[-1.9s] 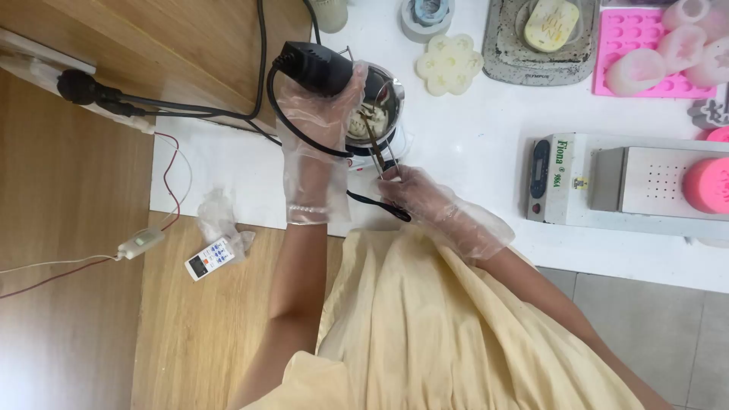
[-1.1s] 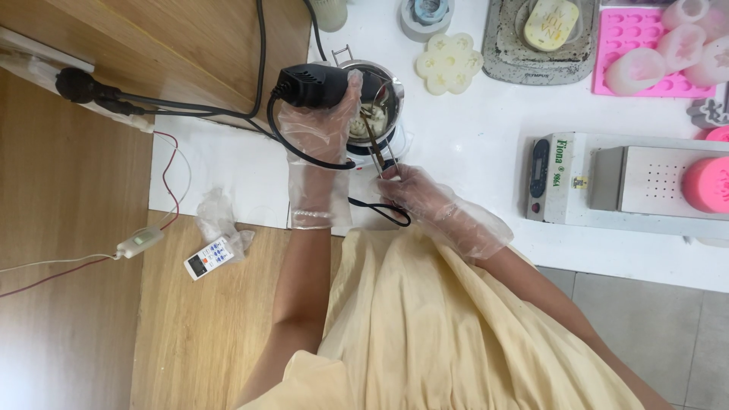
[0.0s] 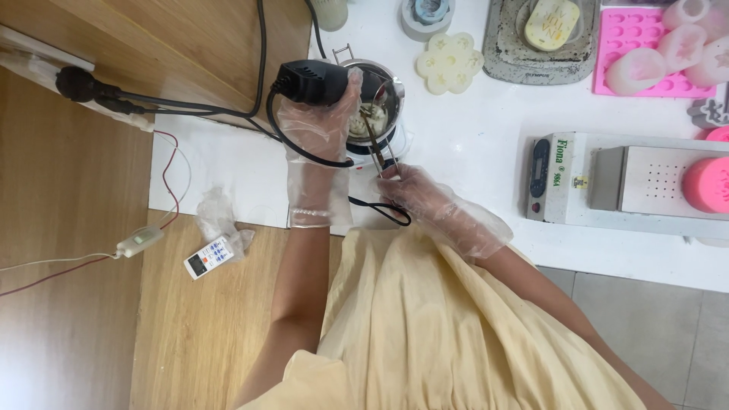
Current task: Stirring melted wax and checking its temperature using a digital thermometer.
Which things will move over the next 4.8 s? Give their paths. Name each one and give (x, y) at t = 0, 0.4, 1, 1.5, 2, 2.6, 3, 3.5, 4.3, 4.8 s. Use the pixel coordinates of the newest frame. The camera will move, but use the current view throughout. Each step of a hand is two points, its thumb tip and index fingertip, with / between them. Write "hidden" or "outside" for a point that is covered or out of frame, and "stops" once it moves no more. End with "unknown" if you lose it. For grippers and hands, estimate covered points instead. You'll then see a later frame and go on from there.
black heat gun with red nozzle: (326, 84) (330, 81) (321, 70) (319, 69) (318, 67) (311, 65) (318, 66) (305, 58) (317, 51) (323, 51)
left hand: (357, 77)/(342, 82) (347, 92)/(353, 78) (353, 74)/(344, 65) (352, 71)/(337, 66) (349, 74)/(334, 66) (346, 69)/(336, 63) (346, 71)/(342, 64) (339, 67)/(325, 55) (350, 59)/(332, 58) (354, 63)/(337, 57)

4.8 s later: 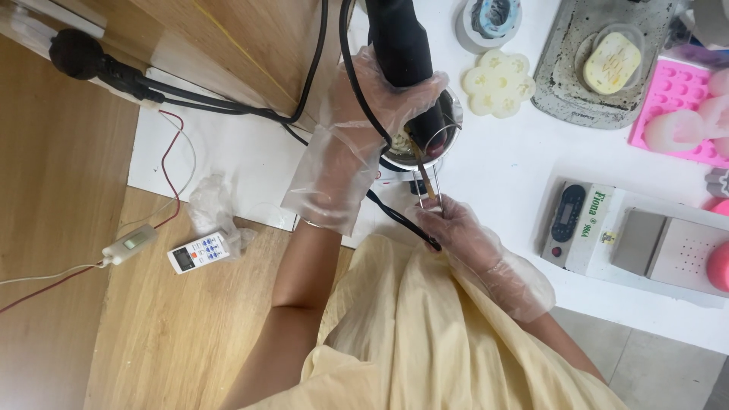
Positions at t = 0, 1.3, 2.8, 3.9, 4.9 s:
black heat gun with red nozzle: (404, 59) (396, 55) (366, 151) (377, 62) (392, 50)
gold stirring spoon: (423, 171) (423, 171) (441, 85) (470, 87) (470, 87)
left hand: (444, 84)/(415, 67) (437, 70)/(411, 56) (408, 149)/(375, 125) (419, 76)/(402, 66) (428, 66)/(403, 60)
right hand: (417, 213)/(417, 213) (452, 201)/(459, 168) (464, 78)/(464, 54) (443, 217)/(434, 218) (446, 213)/(435, 215)

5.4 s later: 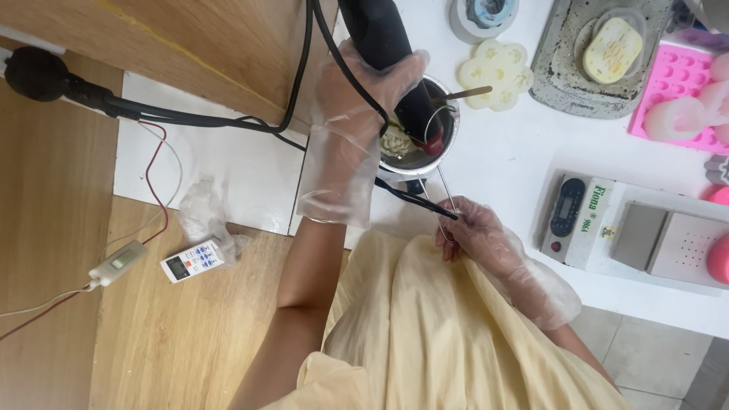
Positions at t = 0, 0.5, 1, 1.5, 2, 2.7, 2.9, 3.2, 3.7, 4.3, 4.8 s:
black heat gun with red nozzle: (382, 46) (376, 43) (374, 46) (370, 51) (365, 47) (369, 45) (374, 44) (366, 48) (364, 61) (366, 125) (364, 154)
left hand: (421, 61)/(388, 55) (415, 56)/(389, 56) (411, 59)/(387, 57) (407, 65)/(386, 67) (405, 62)/(373, 55) (408, 65)/(386, 59) (413, 65)/(381, 56) (408, 66)/(383, 65) (410, 71)/(394, 63) (410, 122)/(392, 129) (412, 148)/(394, 155)
right hand: (444, 218)/(433, 214) (442, 213)/(433, 218) (447, 216)/(432, 214) (443, 211)/(430, 214) (445, 210)/(432, 211) (445, 208)/(433, 211) (445, 207)/(433, 209) (443, 207)/(433, 214) (443, 212)/(430, 213) (447, 216)/(433, 203) (499, 218)/(502, 187)

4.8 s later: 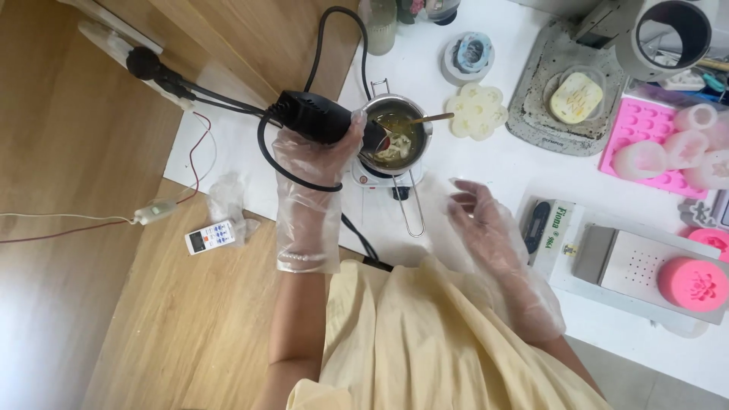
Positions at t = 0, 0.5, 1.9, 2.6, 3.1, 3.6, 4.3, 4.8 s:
black heat gun with red nozzle: (326, 121) (321, 107) (378, 157) (205, 175) (231, 197) (249, 178) (245, 166) (245, 166)
gold stirring spoon: (428, 118) (428, 118) (428, 118) (428, 118) (428, 118) (428, 118) (419, 106) (413, 114)
left hand: (361, 120)/(349, 126) (355, 108)/(336, 108) (390, 166)/(381, 128) (217, 160)/(200, 153) (209, 191)/(217, 197) (235, 164)/(242, 173) (207, 210)/(227, 202) (388, 218)/(366, 196)
right hand: (448, 207)/(456, 187) (389, 174)/(412, 131) (347, 199)/(371, 131) (485, 211)/(491, 210) (451, 247)/(455, 238) (435, 218)/(445, 201) (432, 115)/(449, 90) (408, 121)/(438, 123)

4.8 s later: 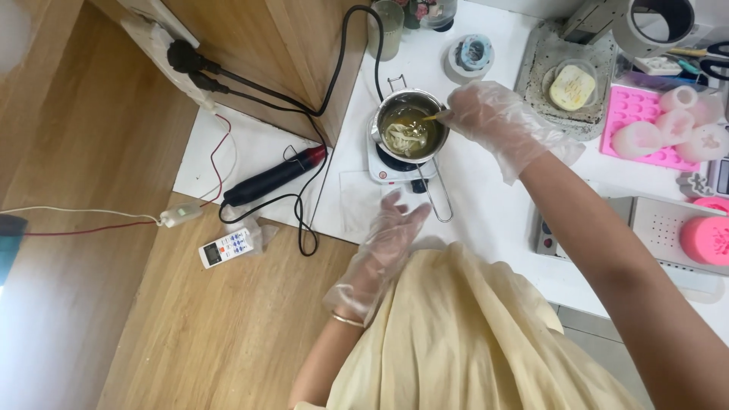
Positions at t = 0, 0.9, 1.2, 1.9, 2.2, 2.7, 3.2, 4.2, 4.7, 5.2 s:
gold stirring spoon: (431, 117) (435, 139) (426, 149) (434, 135) (426, 143) (429, 148) (435, 141) (438, 139) (432, 150) (432, 154)
left hand: (427, 209)/(399, 195) (426, 185)/(431, 196) (422, 186)/(425, 199) (424, 185)/(425, 198) (423, 187)/(424, 198) (422, 193)/(425, 199) (421, 190)/(422, 200) (419, 192)/(422, 201) (420, 192)/(423, 203) (426, 194)/(426, 208)
right hand: (438, 117)/(465, 117) (446, 135)/(464, 145) (444, 156)/(457, 165) (447, 129)/(467, 145) (440, 150)/(461, 160) (448, 155)/(459, 160) (452, 147)/(469, 157) (459, 151)/(469, 159) (454, 166)/(459, 168) (453, 168)/(456, 160)

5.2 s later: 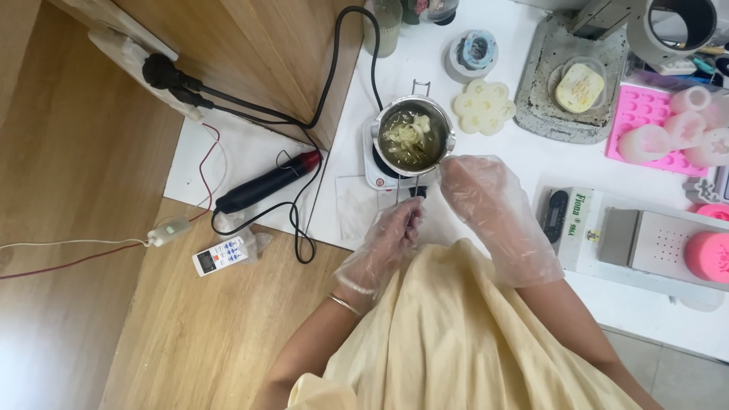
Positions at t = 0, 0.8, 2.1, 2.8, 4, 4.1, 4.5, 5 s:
gold stirring spoon: (424, 162) (416, 159) (435, 145) (419, 138) (430, 154) (421, 147) (423, 149) (429, 150)
right hand: (444, 181)/(448, 173) (444, 202)/(444, 202) (455, 163)/(451, 170) (436, 168)/(429, 158) (447, 154)/(459, 165) (441, 156)/(454, 164) (439, 152)/(458, 162) (436, 153)/(454, 164)

